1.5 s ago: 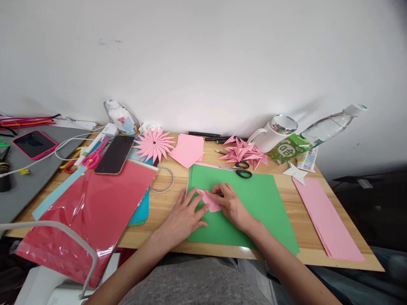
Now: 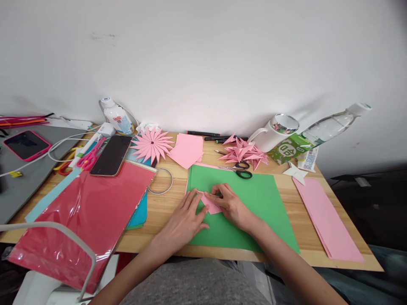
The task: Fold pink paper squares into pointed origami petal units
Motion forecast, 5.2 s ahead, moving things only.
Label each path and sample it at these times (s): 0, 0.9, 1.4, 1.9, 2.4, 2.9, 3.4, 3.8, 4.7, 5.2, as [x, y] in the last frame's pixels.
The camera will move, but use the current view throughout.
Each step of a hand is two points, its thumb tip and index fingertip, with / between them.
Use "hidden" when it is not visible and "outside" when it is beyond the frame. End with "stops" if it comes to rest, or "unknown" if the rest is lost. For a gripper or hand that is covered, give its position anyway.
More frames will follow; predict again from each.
folded pink origami paper: [210, 203] [211, 204] [210, 203] [211, 203] [211, 203] [211, 203] [207, 180] [200, 184] stops
left hand: [206, 226]/[207, 209] [208, 227]/[206, 208] [207, 227]/[207, 209] [208, 226]/[207, 208] [208, 225]/[208, 208] [206, 215]/[209, 208] [203, 188]/[202, 192] [200, 179]/[196, 183] [199, 182]/[198, 179] [199, 180]/[198, 180]
right hand: [216, 200]/[201, 194] [216, 200]/[201, 194] [215, 200]/[201, 194] [219, 200]/[205, 193] [229, 202]/[215, 198] [215, 199]/[216, 199] [208, 178]/[213, 168] [201, 182]/[208, 170] [202, 181]/[201, 179] [203, 180]/[201, 180]

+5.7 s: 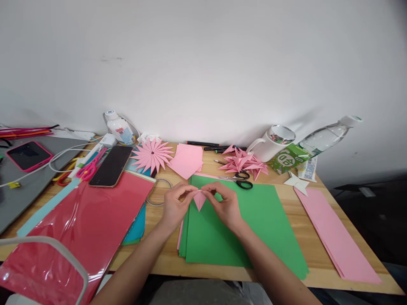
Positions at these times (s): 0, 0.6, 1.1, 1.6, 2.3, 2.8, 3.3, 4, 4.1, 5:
folded pink origami paper: [199, 199] [200, 205] [199, 202] [199, 206] [200, 183] [199, 185] [200, 188] [199, 187] [199, 187] [195, 188]
left hand: [198, 190]/[198, 192] [201, 194]/[198, 197] [202, 194]/[197, 196] [203, 196]/[198, 201] [201, 192]/[202, 184] [204, 193]/[203, 193] [206, 194]/[204, 197] [204, 193]/[202, 199] [205, 193]/[202, 200] [202, 191]/[197, 198]
right hand: [203, 191]/[201, 192] [201, 196]/[201, 194] [202, 195]/[206, 192] [204, 195]/[204, 191] [204, 193]/[206, 189] [203, 194]/[203, 191] [204, 192]/[205, 191] [204, 197]/[204, 191] [203, 198]/[204, 192] [201, 200]/[201, 196]

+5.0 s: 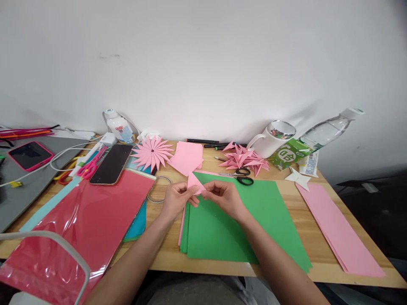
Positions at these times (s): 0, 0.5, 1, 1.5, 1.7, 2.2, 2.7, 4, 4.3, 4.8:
folded pink origami paper: [195, 184] [197, 185] [191, 186] [190, 188] [190, 189] [189, 192] [197, 192] [198, 192] [193, 188] [195, 186]
left hand: [202, 187]/[197, 194] [206, 190]/[202, 196] [199, 189]/[199, 187] [194, 190]/[196, 185] [193, 190]/[194, 186] [194, 191]/[192, 189] [203, 194]/[202, 179] [206, 194]/[199, 180] [203, 190]/[196, 178] [205, 192]/[198, 188]
right hand: [200, 195]/[201, 192] [199, 197]/[205, 196] [201, 191]/[203, 190] [204, 192]/[198, 194] [204, 193]/[198, 195] [201, 197]/[197, 194] [201, 191]/[201, 198] [202, 186]/[205, 199] [201, 187]/[207, 199] [199, 193]/[200, 193]

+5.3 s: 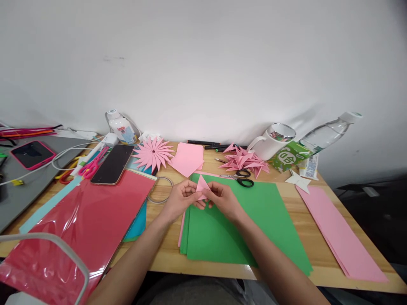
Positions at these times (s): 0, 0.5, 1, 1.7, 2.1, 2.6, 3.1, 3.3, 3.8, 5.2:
folded pink origami paper: [202, 188] [207, 184] [207, 184] [203, 189] [205, 191] [203, 196] [204, 192] [203, 188] [205, 186] [198, 185]
left hand: [206, 192]/[200, 191] [205, 190]/[202, 194] [208, 193]/[206, 193] [204, 189]/[203, 200] [206, 190]/[200, 200] [207, 196]/[202, 201] [204, 191]/[199, 198] [201, 186]/[202, 198] [205, 191]/[203, 195] [201, 187]/[197, 191]
right hand: [201, 191]/[203, 194] [205, 186]/[207, 191] [207, 184]/[208, 190] [203, 190]/[203, 195] [202, 191]/[204, 195] [203, 194]/[201, 197] [201, 196]/[199, 194] [202, 188]/[201, 191] [203, 186]/[203, 190] [201, 189]/[202, 188]

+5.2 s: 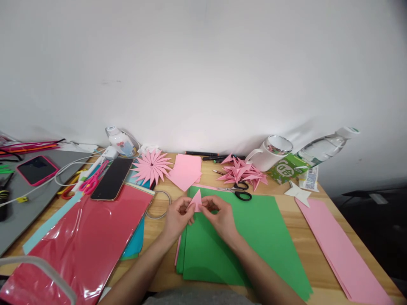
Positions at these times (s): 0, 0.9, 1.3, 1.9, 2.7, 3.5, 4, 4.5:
left hand: [198, 205]/[195, 207] [200, 210]/[195, 199] [196, 207]/[197, 199] [195, 206]/[197, 202] [198, 205]/[194, 206] [197, 204]/[195, 206] [198, 205]/[199, 210] [199, 207]/[197, 209]

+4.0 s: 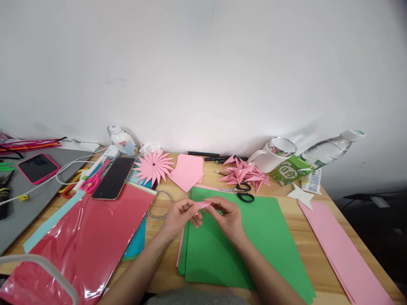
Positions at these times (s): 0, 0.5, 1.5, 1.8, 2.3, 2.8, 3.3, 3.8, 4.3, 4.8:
folded pink origami paper: [202, 206] [201, 206] [201, 208] [201, 208] [201, 209] [201, 210] [202, 211] [202, 215] [200, 211] [201, 207]
left hand: [201, 206]/[201, 211] [202, 208]/[199, 210] [204, 210]/[200, 214] [203, 210]/[199, 215] [204, 210]/[201, 216] [205, 214]/[202, 214] [207, 215]/[202, 214] [208, 217]/[204, 223] [204, 212]/[203, 213] [202, 208]/[202, 208]
right hand: [205, 207]/[203, 203] [206, 206]/[203, 205] [204, 208]/[204, 206] [205, 208]/[204, 207] [207, 204]/[207, 208] [203, 207]/[205, 208] [201, 210]/[202, 212] [202, 209]/[204, 214] [204, 207]/[203, 208] [201, 212]/[201, 208]

